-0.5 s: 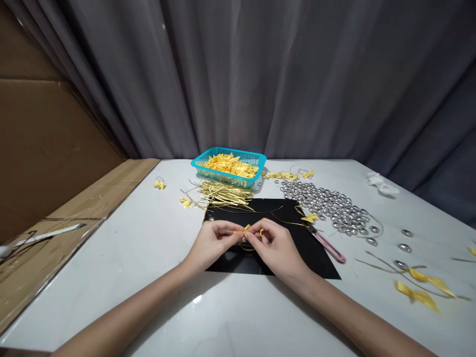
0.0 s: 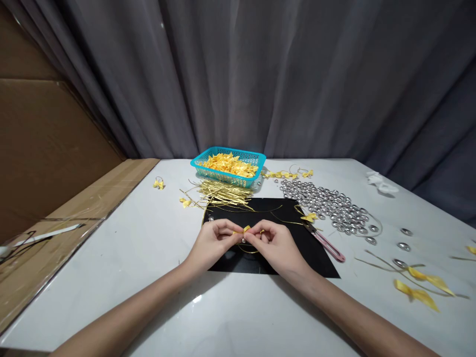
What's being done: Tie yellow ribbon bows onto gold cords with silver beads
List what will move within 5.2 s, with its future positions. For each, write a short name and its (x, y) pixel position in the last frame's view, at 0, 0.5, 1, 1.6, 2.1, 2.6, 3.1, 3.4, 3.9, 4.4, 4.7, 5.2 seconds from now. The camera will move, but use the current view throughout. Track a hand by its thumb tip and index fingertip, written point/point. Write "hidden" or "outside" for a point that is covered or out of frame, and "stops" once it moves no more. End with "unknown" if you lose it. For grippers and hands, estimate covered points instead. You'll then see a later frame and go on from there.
yellow ribbon bow with gold cord and silver bead: (245, 236) (246, 238) (234, 216) (250, 250) (240, 234) (228, 214) (229, 212) (229, 211) (236, 220) (237, 224) stops
left hand: (247, 236)/(242, 233) (247, 233)/(222, 227) (230, 217)/(208, 216) (245, 248)/(229, 243) (238, 232)/(219, 232) (225, 214)/(200, 217) (225, 212)/(199, 217) (223, 212)/(198, 218) (231, 219)/(203, 225) (232, 222)/(204, 227) (233, 223)/(205, 228) (234, 224)/(207, 229)
right hand: (244, 233)/(247, 239) (248, 221)/(239, 236) (259, 227)/(264, 237) (277, 207)/(282, 215) (246, 248)/(247, 260) (241, 265)/(245, 278) (268, 278)/(256, 283) (285, 312)/(269, 312) (252, 253)/(247, 257) (249, 231)/(238, 229) (253, 232)/(242, 231) (254, 234)/(242, 235)

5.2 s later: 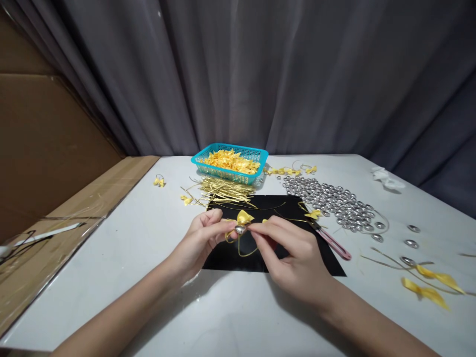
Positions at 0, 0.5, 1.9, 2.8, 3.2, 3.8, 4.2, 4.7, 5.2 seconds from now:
yellow ribbon bow with gold cord and silver bead: (242, 225) (244, 228) (246, 237) (247, 236) (248, 240) (246, 235) (247, 237) (245, 231) (244, 235)
left hand: (238, 223)/(209, 228) (240, 226)/(209, 229) (240, 231)/(204, 243) (243, 232)/(208, 239) (244, 235)/(209, 239) (242, 232)/(210, 232) stops
right hand: (259, 233)/(246, 234) (263, 234)/(248, 235) (256, 243)/(246, 246) (256, 240)/(249, 248) (257, 243)/(249, 250) (256, 240)/(247, 246) (255, 244)/(245, 248) (263, 239)/(250, 238) (259, 243)/(245, 239)

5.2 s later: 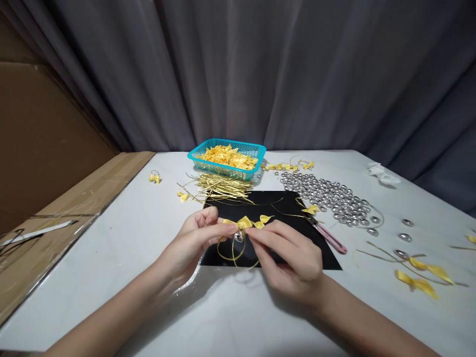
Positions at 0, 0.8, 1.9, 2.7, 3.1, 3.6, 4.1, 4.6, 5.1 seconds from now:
yellow ribbon bow with gold cord and silver bead: (241, 231) (241, 227) (242, 227) (242, 227) (241, 225) (223, 205) (242, 226) stops
left hand: (238, 225)/(204, 229) (238, 224)/(210, 226) (240, 224)/(208, 229) (237, 227)/(223, 221) (238, 224)/(217, 227) (223, 206)/(207, 215) (237, 227)/(227, 225) (238, 227)/(229, 226) (238, 226)/(223, 225)
right hand: (257, 238)/(243, 235) (257, 237)/(248, 236) (257, 236)/(246, 237) (256, 235)/(246, 237) (260, 233)/(255, 222) (256, 232)/(250, 235) (254, 236)/(248, 237) (254, 236)/(250, 239) (253, 235)/(245, 238)

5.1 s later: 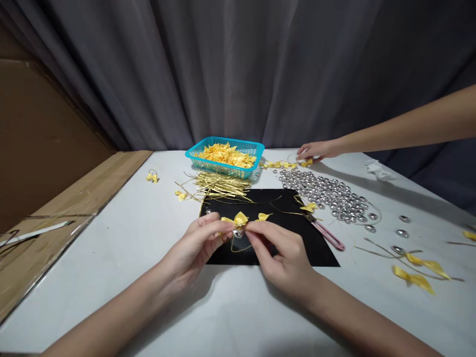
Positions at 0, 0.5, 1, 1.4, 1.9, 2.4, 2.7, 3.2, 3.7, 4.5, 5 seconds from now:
left hand: (235, 225)/(221, 223) (234, 224)/(224, 225) (236, 224)/(218, 228) (237, 224)/(222, 227) (238, 223)/(221, 227) (233, 217)/(203, 227) (237, 224)/(206, 232) (239, 226)/(209, 230) stops
right hand: (251, 233)/(243, 236) (249, 235)/(240, 236) (250, 237)/(238, 237) (250, 236)/(240, 237) (249, 235)/(240, 238) (256, 232)/(254, 221) (256, 229)/(246, 232) stops

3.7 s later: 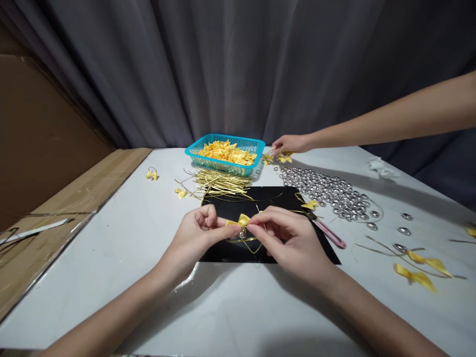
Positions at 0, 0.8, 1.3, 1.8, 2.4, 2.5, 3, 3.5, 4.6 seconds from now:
left hand: (242, 226)/(206, 225) (242, 227)/(209, 226) (241, 230)/(209, 225) (240, 227)/(209, 224) (242, 229)/(211, 225) (243, 229)/(211, 226) (243, 228)/(215, 225) (238, 226)/(210, 223) (238, 223)/(237, 214)
right hand: (250, 226)/(246, 232) (246, 229)/(249, 233) (245, 227)/(247, 231) (244, 227)/(248, 231) (240, 228)/(244, 232) (239, 228)/(243, 232) (244, 223)/(243, 226) (242, 225)/(243, 227) (245, 227)/(244, 232)

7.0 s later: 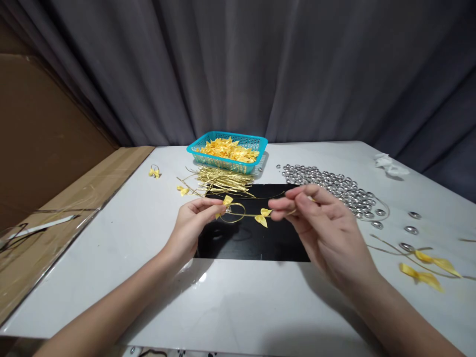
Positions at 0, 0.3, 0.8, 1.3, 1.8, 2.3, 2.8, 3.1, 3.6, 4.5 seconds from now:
yellow ribbon bow with gold cord and silver bead: (228, 207) (237, 218) (238, 218) (232, 214) (240, 224) (228, 209) (231, 212) (231, 210) (238, 220) (260, 286)
left hand: (227, 205)/(223, 205) (236, 215)/(231, 215) (236, 217)/(232, 217) (231, 212)/(227, 211) (240, 224)/(237, 221) (227, 208)/(223, 207) (229, 210)/(225, 208) (228, 208)/(223, 206) (237, 218)/(231, 219) (262, 289)/(258, 279)
right hand: (294, 193)/(284, 200) (250, 223)/(247, 223) (258, 219)/(257, 225) (291, 206)/(289, 210) (317, 181)/(321, 186) (264, 216)/(266, 225) (236, 243)/(239, 255) (240, 231)/(245, 239) (302, 178)/(316, 192) (327, 165)/(330, 169)

